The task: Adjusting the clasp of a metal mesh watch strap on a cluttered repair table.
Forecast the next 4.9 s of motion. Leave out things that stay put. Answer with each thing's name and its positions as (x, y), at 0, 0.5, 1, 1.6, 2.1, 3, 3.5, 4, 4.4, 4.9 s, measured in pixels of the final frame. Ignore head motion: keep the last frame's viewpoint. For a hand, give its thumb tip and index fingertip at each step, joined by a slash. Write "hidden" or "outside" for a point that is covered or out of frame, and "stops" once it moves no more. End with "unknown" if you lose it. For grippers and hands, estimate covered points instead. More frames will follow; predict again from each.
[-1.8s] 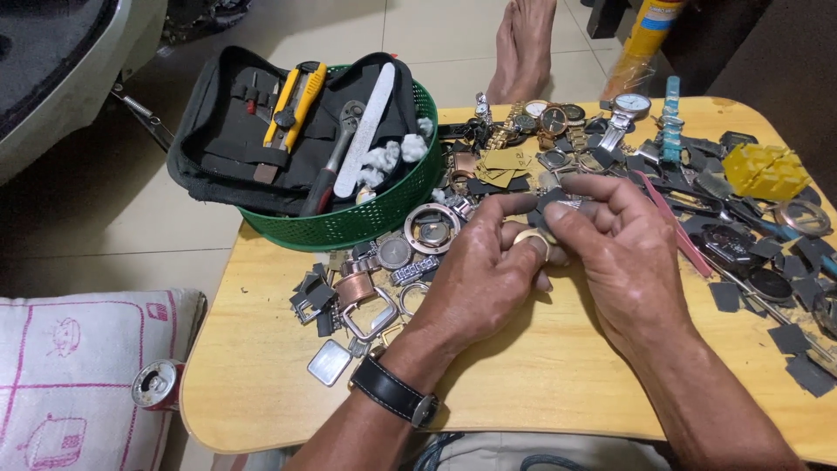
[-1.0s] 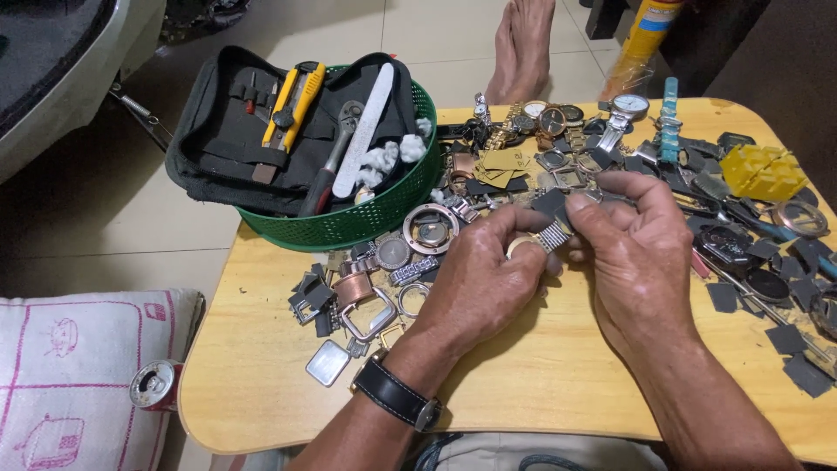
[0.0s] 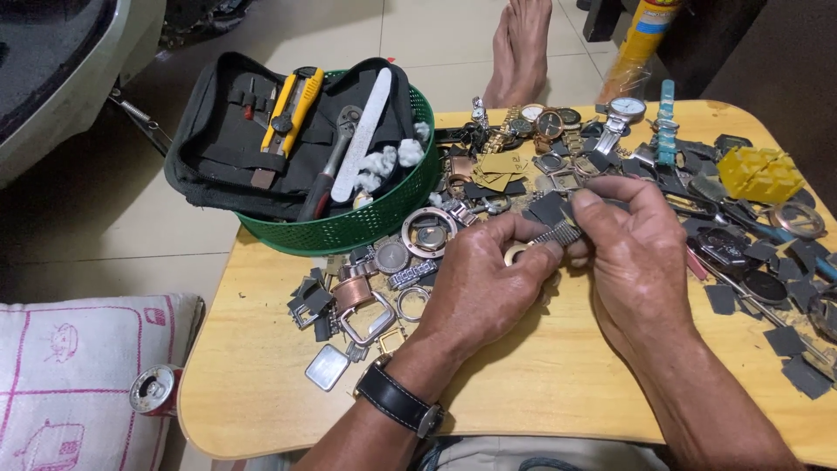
small dark gray sandpaper piece: (549, 208) (545, 205) (545, 206) (544, 206) (546, 203) (530, 211) (543, 204) stops
left hand: (548, 255)/(552, 252) (540, 245)/(549, 250) (540, 249)/(550, 245) (542, 247)/(551, 247) (530, 238)/(552, 244) (527, 244)/(524, 207) (538, 245)/(518, 174) (546, 252)/(518, 189) (539, 254)/(519, 190) (547, 249)/(521, 190)
right hand: (580, 205)/(588, 183) (564, 215)/(579, 177) (570, 209)/(583, 178) (565, 215)/(573, 183) (554, 217)/(560, 186) (537, 230)/(530, 210) (553, 210)/(551, 186) (555, 221)/(568, 187) (561, 216)/(573, 186) (560, 211)/(568, 196)

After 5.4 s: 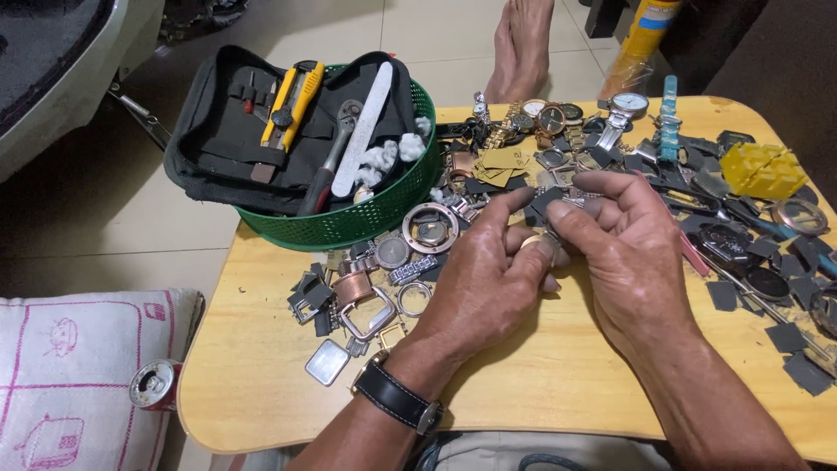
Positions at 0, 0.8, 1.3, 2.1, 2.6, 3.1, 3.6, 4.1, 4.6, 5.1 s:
left hand: (544, 246)/(527, 191) (558, 256)/(554, 233) (522, 221)/(533, 255) (536, 240)/(543, 220) (547, 247)/(557, 254) (545, 251)/(556, 248) (539, 259)/(556, 251) (553, 247)/(555, 253) (540, 237)/(545, 252) (527, 228)/(548, 231)
right hand: (563, 213)/(577, 176) (585, 193)/(583, 177) (564, 205)/(560, 193) (549, 223)/(552, 189) (566, 206)/(577, 188) (565, 213)/(581, 177) (573, 209)/(585, 176) (573, 205)/(580, 184) (568, 208)/(576, 189) (559, 212)/(559, 196)

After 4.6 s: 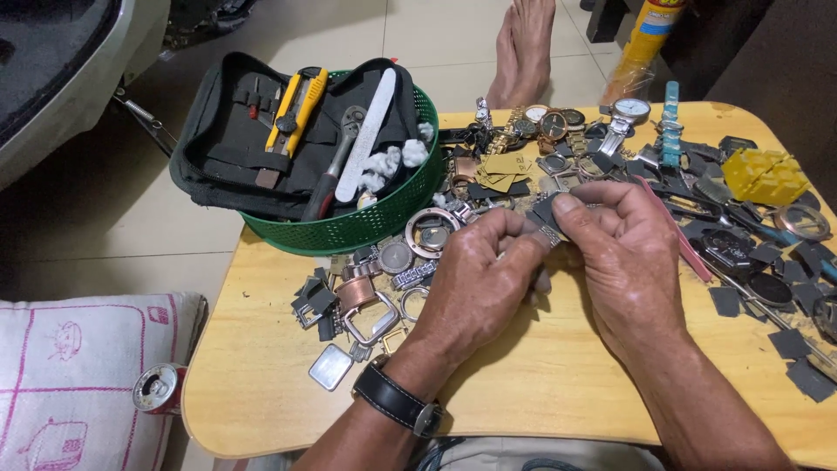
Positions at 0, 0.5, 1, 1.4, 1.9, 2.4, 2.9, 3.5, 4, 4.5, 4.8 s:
silver watch with metal mesh strap: (539, 243) (534, 252) (553, 259) (549, 252) (533, 240) (536, 241) (530, 234) (526, 230) (524, 230) (527, 235) (529, 239)
left hand: (539, 242)/(544, 256) (526, 232)/(547, 235) (538, 252)/(552, 206) (542, 250)/(545, 236) (525, 229)/(530, 233) (536, 233)/(541, 232) (524, 227)/(535, 224) (535, 225)/(536, 219) (519, 214)/(531, 231) (523, 219)/(534, 227) (528, 223)/(534, 239)
right hand: (567, 212)/(575, 193) (558, 216)/(558, 200) (561, 212)/(572, 194) (567, 214)/(575, 197) (541, 215)/(538, 205) (549, 211)/(558, 190) (554, 212)/(560, 195) (539, 213)/(546, 194) (547, 211)/(554, 186) (545, 214)/(542, 205) (540, 214)/(541, 203)

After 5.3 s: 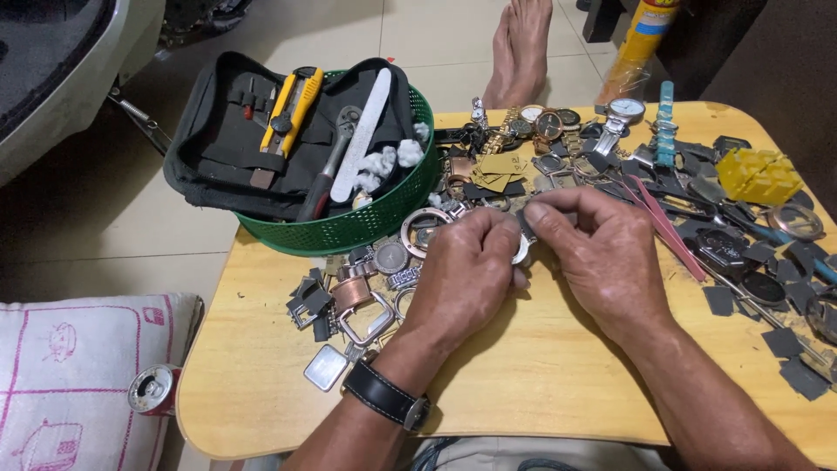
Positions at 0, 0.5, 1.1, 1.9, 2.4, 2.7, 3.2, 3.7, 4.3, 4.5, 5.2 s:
silver watch with metal mesh strap: (521, 243) (511, 240) (505, 221) (517, 227) (501, 226) (498, 227) (502, 230) stops
left hand: (517, 230)/(526, 245) (510, 227)/(519, 235) (509, 216)/(518, 217) (511, 215)/(521, 232) (511, 214)/(515, 213) (506, 215)/(507, 207) stops
right hand: (533, 220)/(531, 205) (528, 225)/(529, 208) (537, 217)/(536, 206) (539, 216)/(540, 203) (527, 220)/(530, 207) (527, 220)/(531, 210) (528, 218)/(533, 210) (533, 211)/(535, 210) (540, 221)/(533, 203) (540, 222)/(549, 207) (550, 218)/(528, 192)

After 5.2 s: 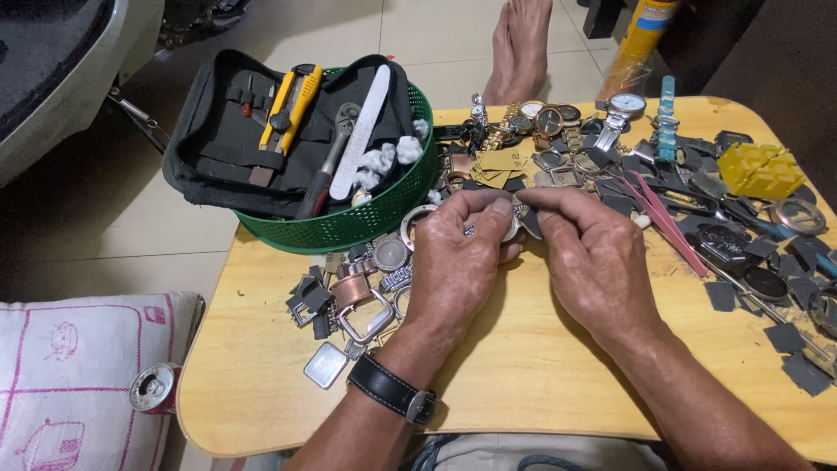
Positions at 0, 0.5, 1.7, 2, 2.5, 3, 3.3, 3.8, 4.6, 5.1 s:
small dark gray sandpaper piece: (531, 222) (522, 215) (524, 214) (524, 214) (527, 215) (535, 212) (528, 214) (529, 214) (538, 213) (538, 200)
left hand: (510, 213)/(511, 201) (509, 214)/(509, 200) (513, 221)/(511, 205) (515, 222)/(512, 205) (514, 221)/(509, 203) (495, 207)/(496, 198) (499, 211)/(501, 199) (495, 206)/(496, 194) (540, 223)/(509, 191) (544, 226)/(525, 201)
right hand: (551, 217)/(529, 191) (531, 220)/(533, 197) (533, 215)/(537, 201) (536, 215)/(540, 203) (538, 217)/(540, 206) (542, 208)/(542, 202) (537, 208)/(538, 201) (537, 207)/(538, 200) (548, 206)/(542, 199) (548, 198)/(548, 203)

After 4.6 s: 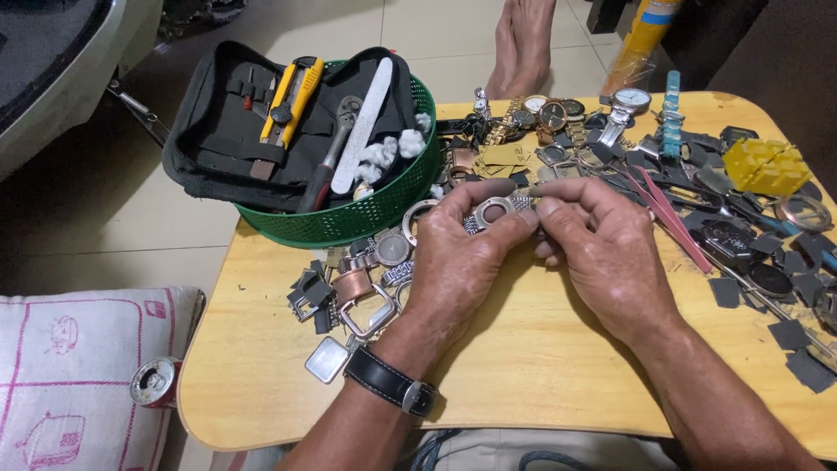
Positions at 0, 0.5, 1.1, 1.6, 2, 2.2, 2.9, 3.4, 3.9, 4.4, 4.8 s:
small dark gray sandpaper piece: (539, 208) (539, 195) (535, 206) (534, 203) (537, 201) (534, 202) (523, 215) (524, 215) (536, 208) (543, 201) (541, 201)
left hand: (541, 218)/(510, 186) (546, 220)/(526, 195) (516, 218)/(515, 191) (514, 218)/(512, 193) (514, 219)/(513, 193) (509, 216)/(507, 189) (510, 212)/(507, 188) (509, 215)/(505, 187) (513, 217)/(505, 184) (506, 206)/(493, 176) (529, 216)/(500, 177)
right hand: (550, 201)/(543, 194) (550, 193)/(550, 197) (538, 204)/(539, 191) (542, 194)/(540, 185) (544, 197)/(541, 186) (542, 193)/(540, 183) (532, 207)/(537, 201) (530, 202)/(523, 216) (542, 202)/(537, 218) (544, 214)/(536, 220) (554, 201)/(546, 224)

